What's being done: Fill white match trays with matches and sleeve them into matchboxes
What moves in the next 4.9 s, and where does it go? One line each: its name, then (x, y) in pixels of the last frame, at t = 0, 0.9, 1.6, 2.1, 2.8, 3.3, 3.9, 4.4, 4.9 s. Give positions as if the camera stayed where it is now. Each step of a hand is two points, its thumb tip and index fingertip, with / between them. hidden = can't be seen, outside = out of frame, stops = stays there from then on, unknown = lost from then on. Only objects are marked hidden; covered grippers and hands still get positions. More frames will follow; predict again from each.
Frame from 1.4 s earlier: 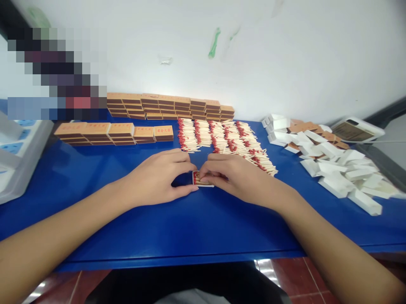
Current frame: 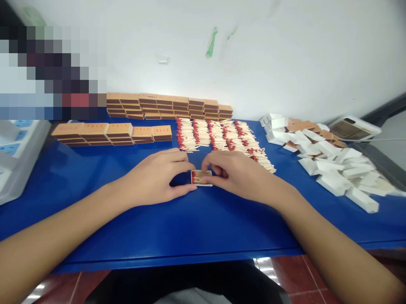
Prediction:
right hand: (202, 177)/(206, 175) (203, 179)/(199, 184) (201, 179)/(204, 177) (201, 178)/(203, 179) (200, 179)/(210, 181) (204, 175)/(210, 179) (203, 176)/(206, 179) (202, 176)/(207, 177) (205, 175)/(202, 179)

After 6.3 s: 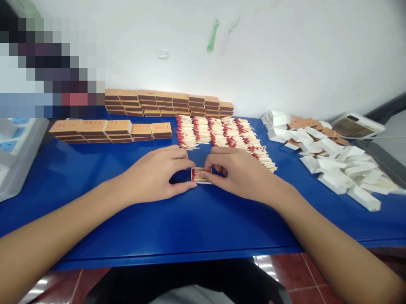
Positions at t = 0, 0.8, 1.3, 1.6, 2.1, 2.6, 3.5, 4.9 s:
white match tray: (202, 176) (197, 169) (196, 166) (199, 166) (212, 170) stops
small bunch of red-tipped matches: hidden (267, 175) (266, 174) (267, 174) (266, 173) (218, 161) (210, 168) (210, 166)
left hand: (195, 182)/(194, 173) (191, 176)/(190, 166) (190, 174)/(189, 165) (193, 175)/(192, 165) (208, 177)/(203, 168) stops
right hand: (203, 172)/(210, 176) (278, 179)/(270, 173) (272, 177)/(269, 176) (272, 177)/(268, 177) (270, 177)/(272, 182) (222, 158)/(228, 163) (213, 164)/(216, 168) (211, 162)/(214, 163)

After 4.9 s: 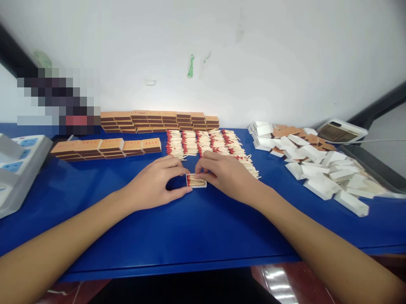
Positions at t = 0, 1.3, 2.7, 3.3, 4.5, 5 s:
pinch of red-tipped matches: hidden (229, 180) (196, 181) hidden hidden hidden
pinch of red-tipped matches: hidden hidden hidden (227, 181) (199, 183) hidden
right hand: (197, 174)/(200, 175) (229, 182)/(237, 184) (205, 181)/(203, 185) (228, 182)/(233, 185) (209, 180)/(211, 185) (232, 176)/(237, 178)

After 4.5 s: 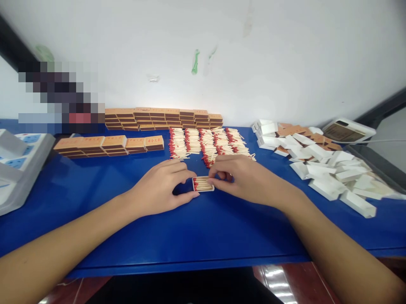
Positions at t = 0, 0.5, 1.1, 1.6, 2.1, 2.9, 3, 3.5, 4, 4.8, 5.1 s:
pinch of red-tipped matches: hidden (236, 175) (238, 172) (203, 182) (203, 182) (203, 182) hidden hidden hidden hidden hidden
pinch of red-tipped matches: hidden hidden (235, 182) (235, 182) (235, 182) (235, 182) (235, 182) (235, 182) (232, 185) (204, 180) (204, 183)
left hand: (198, 193)/(197, 179) (195, 190)/(194, 177) (196, 190)/(195, 177) (197, 192)/(197, 178) (197, 192)/(198, 179) (198, 192)/(199, 179) (198, 192)/(199, 179) (194, 188)/(194, 176) (193, 185)/(193, 172) (198, 194)/(198, 179) (197, 193)/(197, 179)
right hand: (213, 178)/(215, 183) (237, 175)/(241, 177) (240, 172)/(246, 175) (208, 184)/(208, 187) (211, 186)/(212, 190) (211, 183)/(213, 186) (214, 183)/(215, 187) (242, 174)/(246, 175) (234, 185)/(238, 188) (210, 178)/(209, 181) (209, 181)/(209, 186)

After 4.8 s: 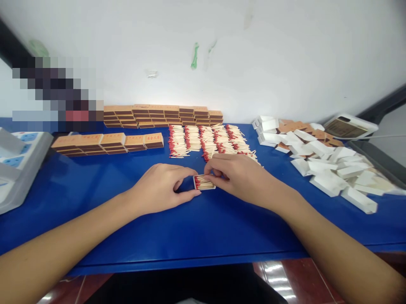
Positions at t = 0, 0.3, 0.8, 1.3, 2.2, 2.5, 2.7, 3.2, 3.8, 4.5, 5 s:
pinch of red-tipped matches: hidden hidden hidden (236, 172) (231, 177) (230, 179) (230, 181) (221, 176) (202, 179) stops
right hand: (210, 176)/(209, 179) (209, 178)/(209, 183) (206, 179)/(209, 182) (231, 159)/(232, 163) (235, 179)/(240, 182) (231, 180)/(237, 181) (233, 184)/(237, 184) (229, 178)/(231, 179) (209, 181)/(209, 184) (209, 183)/(210, 187) (209, 182)/(203, 187)

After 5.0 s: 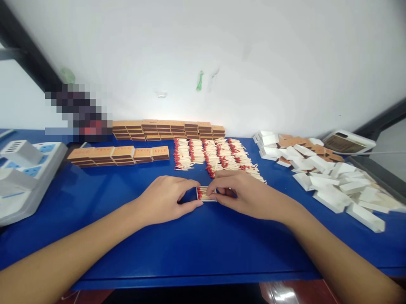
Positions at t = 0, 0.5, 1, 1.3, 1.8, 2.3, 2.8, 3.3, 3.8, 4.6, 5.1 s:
white match tray: (207, 193) (206, 193) (207, 194) (205, 192) (204, 188) (199, 182) (199, 183) (199, 183) (206, 175) (208, 160) (208, 154)
orange matchbox sleeve: (218, 128) (218, 128) (218, 128) (218, 128) (218, 128) (218, 128) (223, 128) (195, 167) (184, 167) (188, 164) (190, 156)
left hand: (201, 201)/(200, 186) (200, 201)/(200, 186) (200, 201)/(200, 187) (198, 198)/(199, 185) (197, 195)/(197, 182) (193, 190)/(193, 178) (189, 173)/(186, 151) (186, 178)/(187, 163) (175, 175)/(178, 166) (182, 173)/(183, 163) (185, 168)/(185, 149)
right hand: (214, 194)/(208, 199) (213, 191)/(209, 194) (209, 191)/(216, 195) (217, 172)/(221, 179) (226, 188)/(231, 190) (223, 128)/(230, 136) (227, 127)/(233, 138) (201, 163)/(210, 174) (208, 185)/(209, 176) (209, 167)/(206, 153) (208, 162)/(208, 147)

